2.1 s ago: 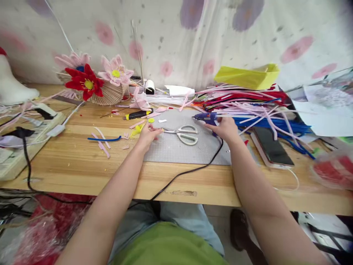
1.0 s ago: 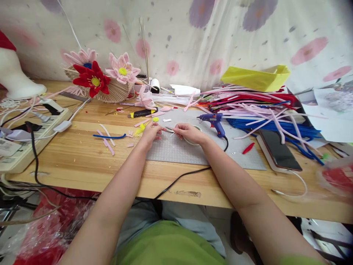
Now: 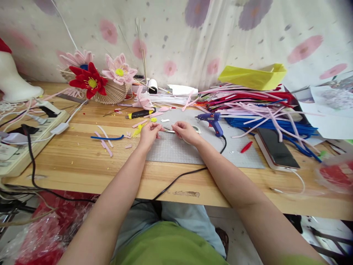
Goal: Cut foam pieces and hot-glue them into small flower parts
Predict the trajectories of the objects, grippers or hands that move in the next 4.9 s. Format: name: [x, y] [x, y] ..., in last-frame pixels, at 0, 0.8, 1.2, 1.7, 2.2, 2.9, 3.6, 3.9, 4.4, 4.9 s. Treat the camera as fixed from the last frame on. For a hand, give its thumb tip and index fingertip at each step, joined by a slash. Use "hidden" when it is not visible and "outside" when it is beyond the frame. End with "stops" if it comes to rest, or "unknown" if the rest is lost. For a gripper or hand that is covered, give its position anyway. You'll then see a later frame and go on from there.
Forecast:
small pink foam piece: [162, 127] [169, 130] [167, 130] [164, 127] [167, 127] [167, 131] stops
left hand: [162, 124]/[159, 125] [173, 133]/[165, 128] [170, 130]/[159, 126] [166, 126]/[155, 124] [170, 129]/[159, 124] [172, 132]/[162, 125] [173, 132]/[163, 125] [172, 132]/[164, 125] [172, 131]/[162, 124] [170, 128]/[160, 124]
right hand: [170, 125]/[175, 131] [167, 126]/[174, 136] [183, 131]/[185, 130] [185, 136]/[187, 131] [179, 136]/[184, 128] [176, 141]/[182, 135] [176, 141]/[181, 136] [176, 141]/[182, 136] [177, 139]/[182, 136] [184, 135]/[190, 135]

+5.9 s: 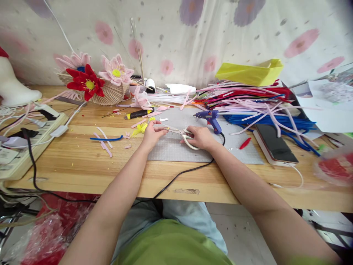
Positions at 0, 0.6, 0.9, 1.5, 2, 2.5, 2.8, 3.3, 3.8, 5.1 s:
white-handled scissors: [184, 134] [184, 134] [184, 134] [187, 128] [193, 128] [197, 127] stops
small pink foam piece: [167, 129] [167, 130] [167, 130] [167, 130] [167, 130] [168, 131] [168, 130] [163, 130] hidden [176, 128]
left hand: [168, 130]/[160, 124] [168, 130]/[160, 124] [169, 131]/[160, 124] [167, 128]/[160, 124] [167, 129]/[161, 124] [170, 131]/[164, 123] [170, 130]/[164, 123] [165, 130]/[160, 125] [181, 138]/[180, 130] [178, 129]/[172, 123]
right hand: [182, 139]/[188, 136] [181, 139]/[187, 137] [181, 138]/[188, 137] [185, 132]/[191, 133] [192, 134]/[197, 129] [175, 129]/[174, 129] [169, 125]/[169, 127] [183, 119]/[185, 125] [183, 118]/[185, 127] [177, 121]/[183, 131]

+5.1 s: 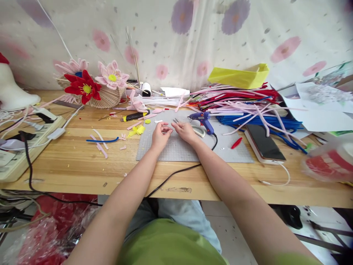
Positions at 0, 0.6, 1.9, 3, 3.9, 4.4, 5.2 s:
small pink foam piece: [170, 130] [167, 131] [146, 131] [158, 137] hidden hidden hidden
left hand: [172, 130]/[167, 125] [169, 131]/[164, 126] [147, 131]/[144, 125] [157, 138]/[155, 129] [167, 147]/[169, 137] [134, 141]/[140, 134] [144, 126]/[143, 126]
right hand: [171, 122]/[178, 132] [173, 125]/[173, 128] [169, 120]/[170, 123] [161, 138]/[159, 140] [177, 124]/[181, 129] [183, 120]/[184, 124] [182, 126]/[180, 123]

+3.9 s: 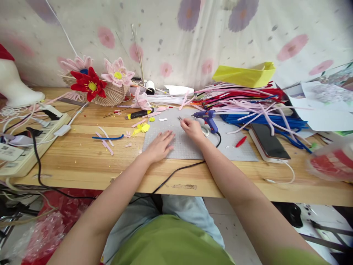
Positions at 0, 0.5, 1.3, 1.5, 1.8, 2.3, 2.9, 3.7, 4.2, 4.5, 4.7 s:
left hand: [171, 144]/[174, 135] [139, 138]/[145, 131] [149, 124]/[148, 124] [144, 121]/[144, 125] [144, 121]/[144, 119] [162, 125]/[159, 111] [161, 128]/[161, 114] [159, 122]/[159, 115] [166, 131]/[162, 123] [166, 132]/[162, 123] [163, 132]/[159, 122]
right hand: [182, 121]/[185, 127] [188, 118]/[188, 122] [186, 124]/[184, 121] [179, 123]/[178, 121] [168, 118]/[165, 114] [163, 117]/[163, 111] [164, 116]/[167, 109] [167, 121]/[174, 118] [168, 123]/[173, 122] [171, 120]/[177, 119] [175, 118]/[182, 116]

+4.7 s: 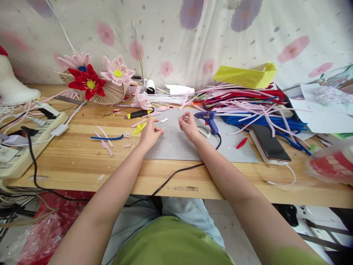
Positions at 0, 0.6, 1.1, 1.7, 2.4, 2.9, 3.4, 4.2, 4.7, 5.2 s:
blue hot glue gun: [208, 117] [208, 117] [208, 117] [208, 117] [208, 117] [208, 117] [208, 116] [199, 112] [197, 107] [192, 123]
white-handled scissors: [199, 130] [199, 130] [199, 130] [199, 130] [199, 130] [199, 130] [199, 130] [187, 126] [188, 116] [196, 114]
small pink foam piece: [163, 130] [153, 125] [146, 120] [152, 125] [162, 131] [166, 135] [165, 134] [162, 131] stops
left hand: [164, 132]/[160, 122] [154, 124]/[146, 118] [147, 119]/[138, 116] [154, 123]/[147, 119] [162, 133]/[160, 122] [164, 136]/[165, 123] [164, 135]/[163, 123] [162, 132]/[157, 121] stops
right hand: [177, 118]/[183, 117] [176, 135]/[172, 126] [159, 139]/[152, 126] [170, 129]/[170, 127] [183, 126]/[185, 130] [189, 126]/[195, 130] [202, 124]/[208, 123] [190, 119]/[190, 119] [190, 114]/[191, 113] [187, 129]/[189, 133]

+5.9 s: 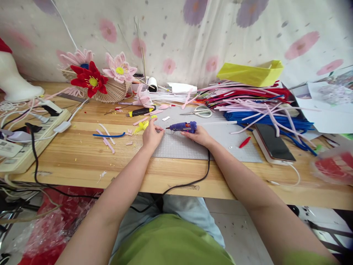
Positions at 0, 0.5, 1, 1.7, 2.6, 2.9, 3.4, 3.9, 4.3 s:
blue hot glue gun: [185, 127] [185, 127] [186, 127] [186, 127] [186, 127] [186, 127] [186, 127] [202, 117] [211, 116]
small pink foam piece: [164, 129] [165, 129] [164, 129] [164, 129] [165, 129] [165, 129] [165, 128] [165, 128] [147, 116]
left hand: [163, 130]/[157, 119] [163, 131]/[158, 119] [164, 131]/[158, 119] [164, 131]/[159, 118] [164, 130]/[157, 118] [164, 130]/[158, 118] [164, 130]/[158, 118] [164, 130]/[158, 118] [146, 118]/[134, 111]
right hand: [180, 133]/[178, 129] [180, 133]/[179, 128] [180, 133]/[179, 128] [180, 133]/[178, 129] [181, 133]/[179, 129] [180, 133]/[178, 130] [181, 132]/[179, 128] [195, 121]/[197, 127] [205, 121]/[208, 124]

